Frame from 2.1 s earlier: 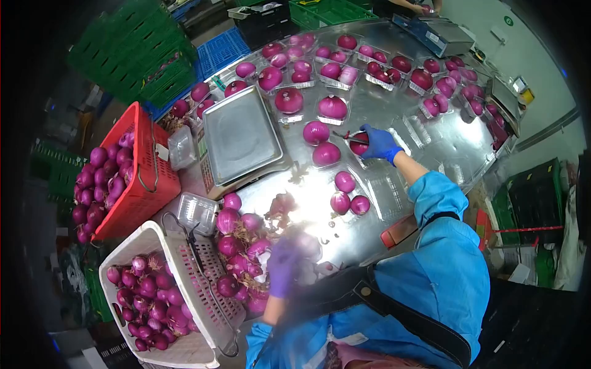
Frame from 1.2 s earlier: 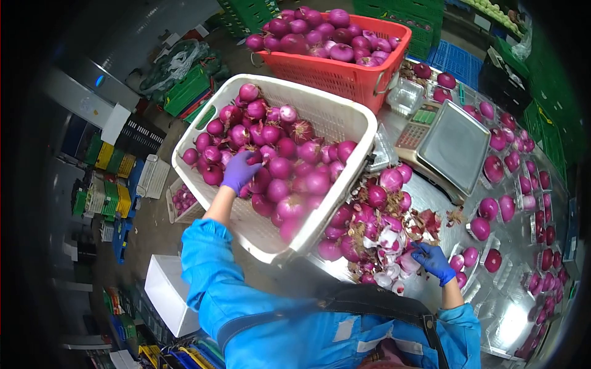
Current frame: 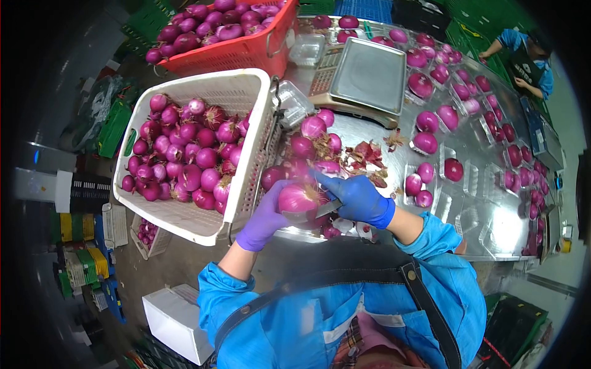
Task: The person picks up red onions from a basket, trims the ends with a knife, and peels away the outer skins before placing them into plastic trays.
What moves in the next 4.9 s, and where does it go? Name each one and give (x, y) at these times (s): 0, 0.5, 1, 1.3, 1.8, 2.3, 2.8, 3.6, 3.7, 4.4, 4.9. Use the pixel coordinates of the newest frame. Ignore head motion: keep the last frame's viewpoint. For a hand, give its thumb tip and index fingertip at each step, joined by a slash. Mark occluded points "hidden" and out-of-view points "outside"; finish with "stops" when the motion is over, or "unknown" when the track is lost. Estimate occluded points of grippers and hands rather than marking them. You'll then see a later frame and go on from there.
small knife: (325, 209) (333, 235) (340, 236) (343, 235) (350, 199) (324, 209) (341, 187) hidden hidden hidden (358, 162)
red onion: (299, 202) (315, 230) (325, 240) (325, 241) (302, 205) (314, 208) (317, 205) (456, 149) stops
left hand: (307, 218)/(300, 183) (312, 241)/(320, 211) (319, 250)/(327, 217) (323, 251)/(327, 219) (301, 227)/(309, 193) (326, 231)/(313, 198) (302, 207)/(319, 192) (363, 204)/(366, 191) (347, 208)/(352, 194) (195, 187)/(188, 163) (163, 171)/(171, 147)
right hand: (334, 200)/(312, 169) (338, 224)/(315, 198) (342, 226)/(324, 199) (343, 228)/(326, 198) (351, 209)/(339, 193) (334, 209)/(324, 182) (337, 205)/(333, 173) (459, 138)/(458, 147) (457, 139)/(459, 148) (379, 154)/(378, 146) (358, 167)/(353, 155)

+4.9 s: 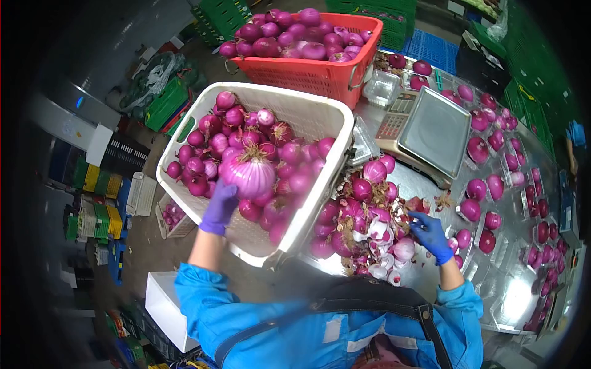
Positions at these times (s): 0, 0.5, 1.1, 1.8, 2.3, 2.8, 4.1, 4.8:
small knife: (413, 221) (369, 265) (402, 245) (380, 254) (398, 241) (436, 157) (442, 149) (515, 241)
light purple onion: (248, 173) (363, 264) (362, 272) (361, 251) (356, 250) (437, 162) (451, 154) (506, 243)
left hand: (234, 187)/(242, 159) (354, 273)/(363, 244) (362, 296)/(366, 247) (372, 270)/(360, 229) (357, 257)/(355, 233) (385, 224)/(390, 205) (382, 235)/(389, 223) (411, 243)/(414, 238)
right hand: (412, 226)/(410, 213) (389, 268)/(380, 235) (397, 258)/(390, 247) (387, 255)/(380, 228) (393, 253)/(395, 230) (429, 176)/(444, 150) (445, 164)/(456, 142) (510, 234)/(506, 249)

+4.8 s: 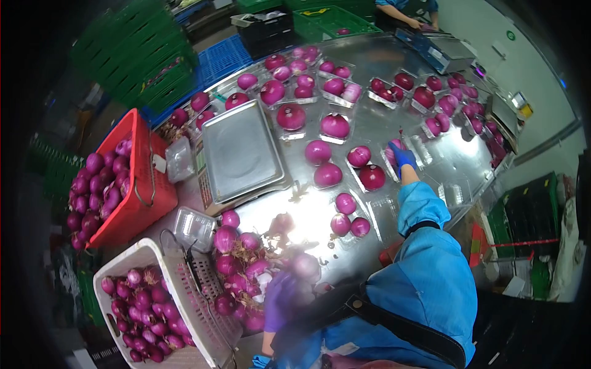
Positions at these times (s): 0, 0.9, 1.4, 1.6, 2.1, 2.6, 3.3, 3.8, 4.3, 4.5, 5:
small knife: (402, 140) (269, 244) (269, 254) (268, 255) (256, 259) (241, 330) (257, 299) (259, 317) (272, 283) (262, 314) (359, 252)
red onion: hidden (181, 262) (181, 262) (181, 264) (147, 286) (228, 338) (234, 332) (245, 321) (249, 342) (259, 324) (343, 233)
left hand: (280, 284)/(286, 271) (164, 326)/(160, 327) (188, 297)/(174, 283) (184, 278)/(170, 264) (150, 296)/(138, 279) (248, 353)/(214, 326) (224, 354)/(229, 311) (262, 332)/(235, 310) (269, 348)/(237, 326) (247, 330)/(256, 308) (273, 276)/(268, 266)
right hand: (390, 143)/(401, 153) (269, 251)/(264, 240) (267, 259)/(261, 249) (266, 261)/(262, 251) (256, 267)/(252, 256) (255, 315)/(218, 313) (259, 304)/(240, 295) (274, 305)/(239, 297) (283, 282)/(265, 269) (277, 329)/(253, 305) (350, 230)/(336, 225)

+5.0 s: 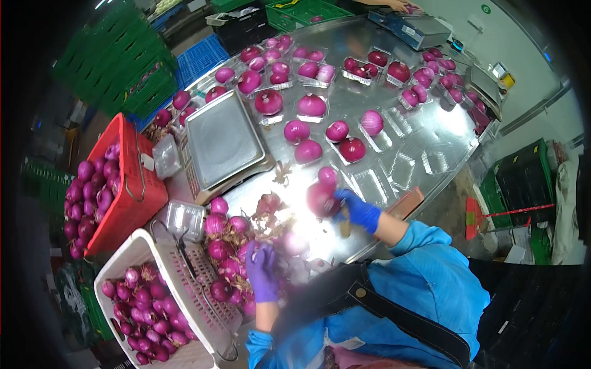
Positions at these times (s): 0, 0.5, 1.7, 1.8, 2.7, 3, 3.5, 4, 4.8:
small knife: (344, 218) hidden hidden hidden (233, 296) (245, 294) (247, 286) (249, 295) (257, 272)
red onion: (323, 198) (396, 109) stops
red onion: hidden hidden (203, 326) (203, 323) (195, 328) (240, 314) (228, 296) (242, 299) (244, 307)
left hand: (261, 251)/(256, 243) (268, 253)/(271, 248) (205, 330)/(191, 308) (205, 332)/(193, 305) (189, 348)/(179, 318) (251, 331)/(219, 303) (247, 321)/(215, 295) (259, 306)/(221, 295) (253, 321)/(226, 299)
right hand: (331, 196)/(318, 195) (393, 105)/(404, 107) (282, 196)/(270, 187) (276, 206)/(266, 197) (239, 289)/(210, 285) (250, 279)/(224, 275) (243, 309)/(223, 275) (262, 284)/(229, 274) (269, 274)/(251, 263)

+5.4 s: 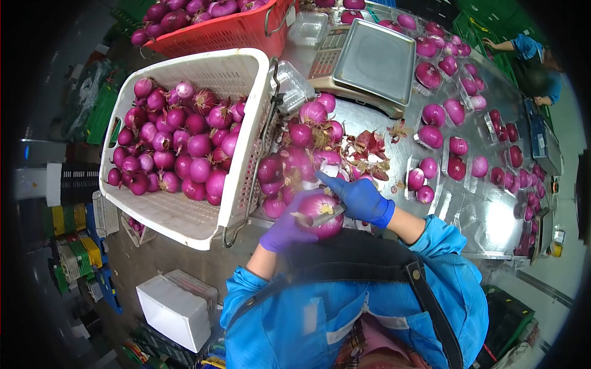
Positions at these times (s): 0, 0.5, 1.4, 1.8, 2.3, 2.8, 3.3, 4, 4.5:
small knife: (323, 219) (326, 192) (386, 63) (413, 72) (386, 63) (499, 183) (488, 186) (394, 146) (391, 155)
red onion: (319, 216) (321, 196) (390, 79) (388, 79) (393, 78) (486, 168) (483, 186) stops
red onion: hidden hidden hidden hidden hidden hidden hidden (217, 182) (204, 164)
left hand: (320, 237)/(319, 191) (311, 196)/(315, 180) (321, 181)/(326, 174) (321, 179)/(327, 175) (319, 178)/(326, 171) (347, 179)/(352, 176) (355, 194)/(358, 189) (213, 198)/(214, 173) (204, 181)/(201, 152)
right hand: (341, 204)/(319, 172) (325, 220)/(325, 171) (383, 87)/(408, 59) (398, 90)/(424, 68) (385, 86)/(399, 66) (492, 165)/(492, 172) (481, 182)/(480, 185) (378, 152)/(377, 145) (377, 162)/(375, 153)

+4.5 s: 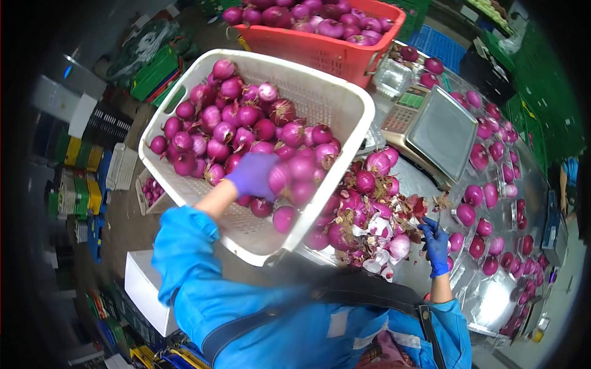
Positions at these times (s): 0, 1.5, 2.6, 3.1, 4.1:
small knife: (437, 226) (411, 250) (407, 244) (510, 272) (404, 257)
red onion: (276, 179) (378, 252) (402, 248) (506, 272) (502, 273)
left hand: (271, 195)/(276, 165) (377, 261)/(379, 228) (397, 250)/(400, 238) (430, 257)/(427, 245) (410, 266)/(417, 250)
right hand: (425, 229)/(424, 220) (391, 257)/(392, 233) (399, 269)/(418, 231) (502, 270)/(513, 269) (410, 275)/(399, 269)

